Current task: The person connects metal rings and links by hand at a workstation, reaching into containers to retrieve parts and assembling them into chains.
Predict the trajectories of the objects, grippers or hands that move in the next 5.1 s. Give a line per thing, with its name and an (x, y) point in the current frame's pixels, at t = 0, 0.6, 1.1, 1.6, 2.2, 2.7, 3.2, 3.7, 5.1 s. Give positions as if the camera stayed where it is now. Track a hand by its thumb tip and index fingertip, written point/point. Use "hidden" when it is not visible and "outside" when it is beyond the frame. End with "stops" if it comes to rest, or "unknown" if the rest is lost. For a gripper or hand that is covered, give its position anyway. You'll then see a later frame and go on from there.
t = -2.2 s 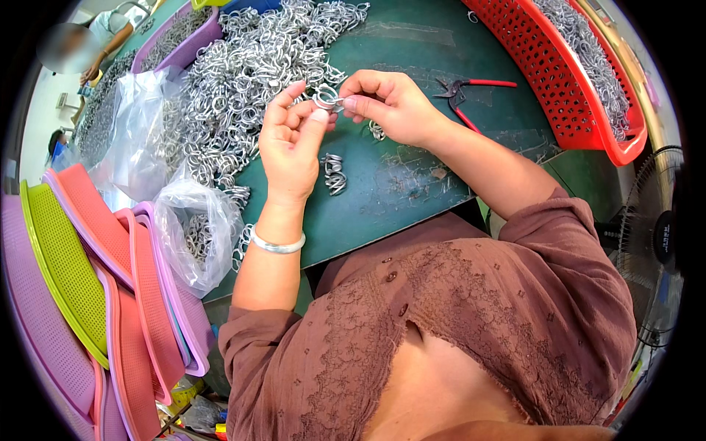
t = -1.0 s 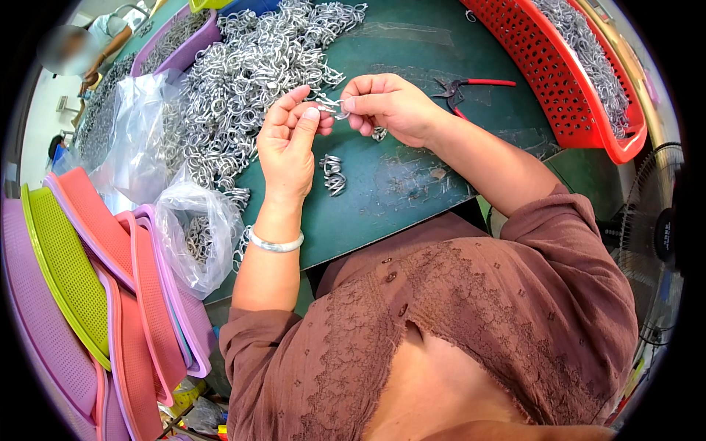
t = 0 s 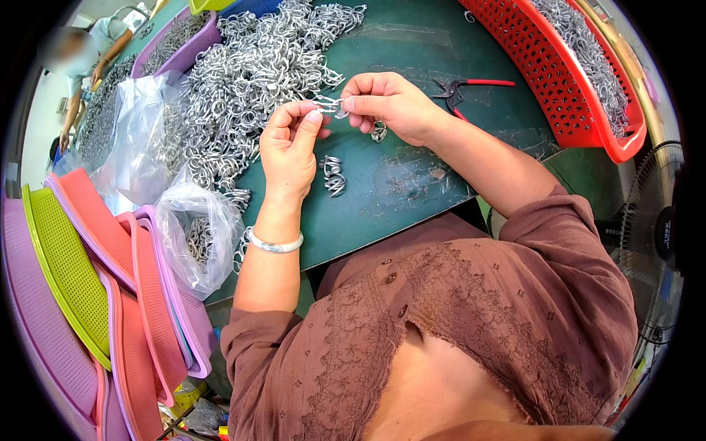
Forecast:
silver ring cluster: (329, 106) (327, 108) (326, 106) (328, 105) (326, 106) (335, 113) (341, 115) (340, 119) (328, 107)
left hand: (316, 113)/(316, 106) (308, 112)/(313, 107) (307, 110)/(319, 110) (306, 108)/(321, 108) (313, 111)/(321, 116) (328, 118)/(332, 121) (331, 121)/(332, 125) (331, 119)/(340, 124) (317, 107)/(326, 108)
right hand: (344, 102)/(344, 109) (344, 105)/(343, 110) (344, 109)/(344, 112) (345, 106)/(345, 108) (344, 105)/(340, 103) (348, 99)/(344, 103) (349, 104)/(344, 100) (352, 110)/(349, 105) (343, 120)/(339, 107)

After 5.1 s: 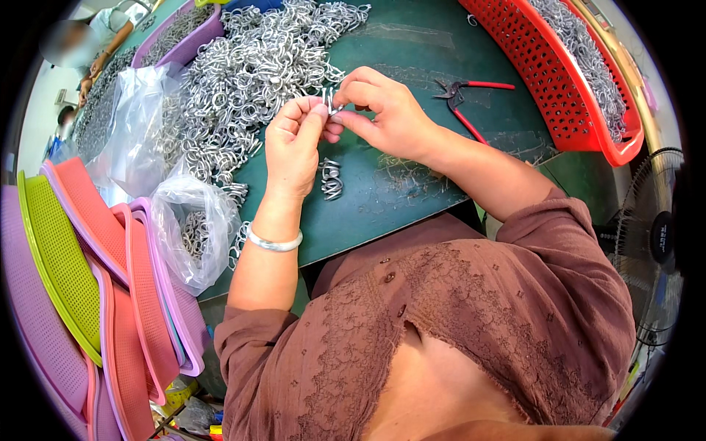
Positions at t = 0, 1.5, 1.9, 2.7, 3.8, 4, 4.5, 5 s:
silver ring cluster: (330, 103) (331, 105) (330, 103) (327, 113) (312, 130) (314, 131) hidden hidden
silver ring cluster: (376, 132) (376, 132) (376, 132) (376, 132) (345, 108) stops
left hand: (319, 102)/(328, 104) (322, 107)/(323, 108) (323, 108)/(324, 111) (319, 111)/(325, 115) (341, 121)/(339, 121) (341, 120)/(342, 122) (337, 117)/(340, 119) (335, 117)/(334, 124)
right hand: (344, 117)/(341, 103) (339, 112)/(333, 99) (340, 118)/(337, 94) (384, 70)/(371, 61) (362, 105)/(356, 102) (362, 108)/(360, 107) stops

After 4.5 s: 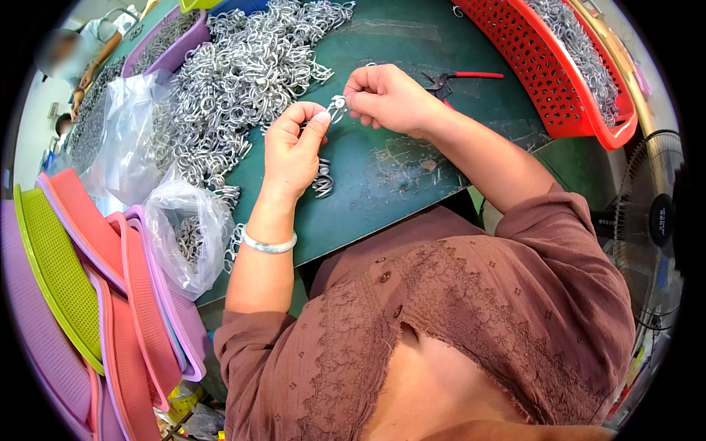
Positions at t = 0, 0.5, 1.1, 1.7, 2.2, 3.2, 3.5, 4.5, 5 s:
silver ring cluster: hidden hidden hidden (307, 137) (309, 137) hidden hidden (305, 122) (310, 127)
silver ring cluster: (338, 108) (333, 107) (329, 112) (323, 107) (319, 107) (334, 104) (334, 104) (341, 100) (321, 123)
small silver link: hidden hidden hidden hidden (355, 96) hidden hidden (377, 100) (377, 100)
left hand: (326, 114)/(328, 116) (323, 115)/(323, 121) (320, 111)/(324, 117) (308, 109)/(316, 117) (308, 109)/(313, 108) (324, 114)/(325, 105) (324, 114)/(325, 104) (311, 111)/(299, 71) (314, 117)/(300, 72)
right hand: (346, 101)/(351, 106) (346, 105)/(351, 104) (338, 100)/(346, 100) (335, 90)/(336, 96) (365, 94)/(366, 91) (348, 102)/(336, 94) (347, 103)/(339, 94) (352, 96)/(338, 90) (338, 115)/(320, 111)

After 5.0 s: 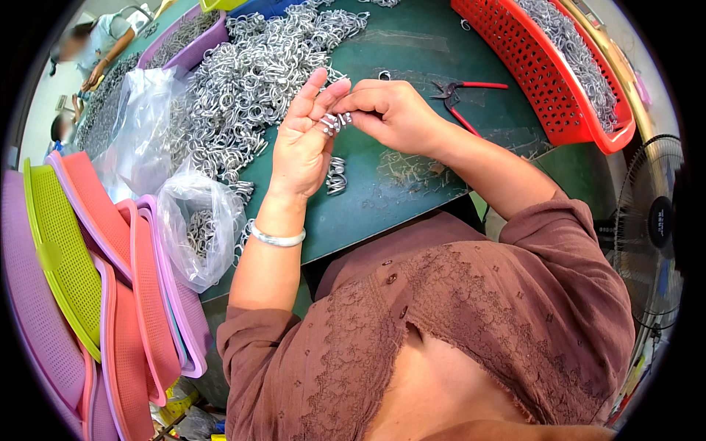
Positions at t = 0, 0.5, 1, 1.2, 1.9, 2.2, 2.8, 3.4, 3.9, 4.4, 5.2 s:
silver ring cluster: (330, 123) (339, 136) outside hidden hidden hidden hidden hidden hidden hidden hidden
silver ring cluster: (343, 119) (343, 127) outside hidden hidden hidden hidden hidden hidden hidden hidden
silver ring cluster: (336, 166) (336, 166) (336, 166) (336, 166) (338, 130) (333, 126) (339, 153) stops
silver ring cluster: (335, 184) (335, 184) (335, 184) (335, 184) (335, 184) (335, 184) (365, 126) (363, 115) (361, 112) (363, 113) hidden
left hand: (334, 114)/(322, 72) (343, 132)/(339, 96) (319, 118)/(322, 104) (327, 128)/(327, 122) (340, 131)/(338, 131) (331, 112)/(328, 124) (343, 136)/(352, 116) (354, 135)/(354, 129) (355, 132)/(352, 125) (361, 131)/(353, 129) (338, 163)/(333, 135)
right hand: (357, 115)/(340, 109) (352, 131)/(330, 133) outside outside (361, 157)/(350, 123) (353, 189)/(349, 157) (369, 119)/(365, 125) (370, 109)/(366, 117) (367, 108)/(362, 114) (363, 106)/(358, 115) outside

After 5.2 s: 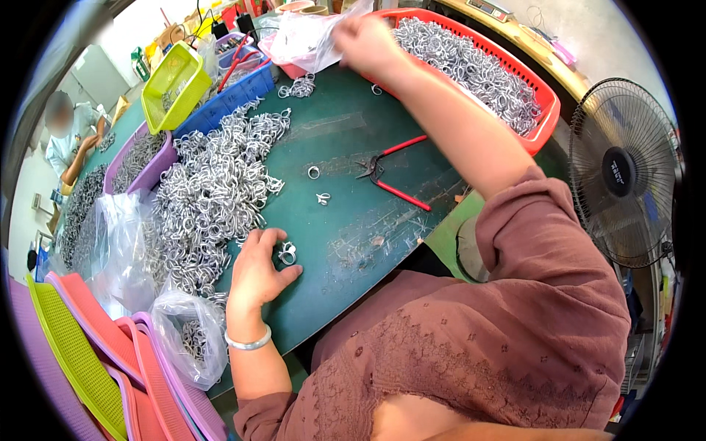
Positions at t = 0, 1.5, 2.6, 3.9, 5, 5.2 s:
silver ring cluster: (287, 252) (270, 210) (273, 213) (280, 218) (286, 221) (276, 219)
silver ring with link: hidden hidden hidden hidden (299, 226) (316, 235)
left hand: (293, 264)/(281, 241) (261, 221)/(264, 214) (261, 223)/(267, 219) (264, 222)/(279, 219) (272, 220)/(281, 216) (262, 220)/(270, 216)
right hand: (338, 35)/(335, 37) (281, 204)/(279, 206) (284, 208)/(284, 212) (289, 211)/(287, 206) (290, 207)/(291, 202) (292, 200)/(287, 196)

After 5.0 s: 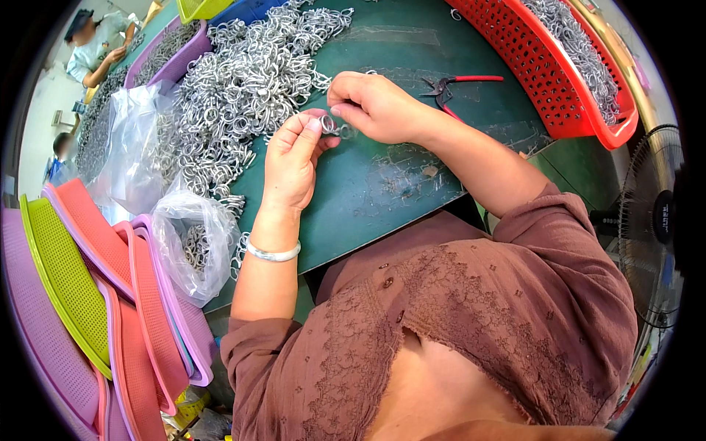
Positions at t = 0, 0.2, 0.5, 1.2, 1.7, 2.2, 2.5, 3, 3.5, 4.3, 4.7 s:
silver ring cluster: (329, 123) (317, 119) (314, 120) (311, 126) (315, 117) (318, 110) hidden hidden hidden hidden hidden
small silver link: hidden hidden hidden hidden hidden hidden (373, 108) (373, 108) (373, 108) (338, 131) (324, 143)
silver ring with link: (345, 131) (363, 145) (363, 145) (363, 145) (363, 145) (363, 145) (363, 145) (363, 145) (358, 141) (342, 134) (327, 142)
left hand: (314, 119)/(325, 116) (301, 117)/(312, 113) (298, 119)/(311, 116) (303, 124)/(317, 122) (310, 126)/(316, 133) (309, 125)/(316, 134) (316, 126)/(322, 125) (348, 148)/(338, 124) (363, 150)/(354, 131) (315, 110)/(336, 107) (330, 116)/(338, 112)
right hand: (338, 107)/(340, 102) (342, 100)/(336, 95) (333, 124)/(314, 107) (327, 126)/(314, 111) (327, 115)/(321, 107) (331, 109)/(326, 100) outside outside (375, 89)/(371, 78) (353, 96)/(340, 70) (447, 19)/(444, 19)

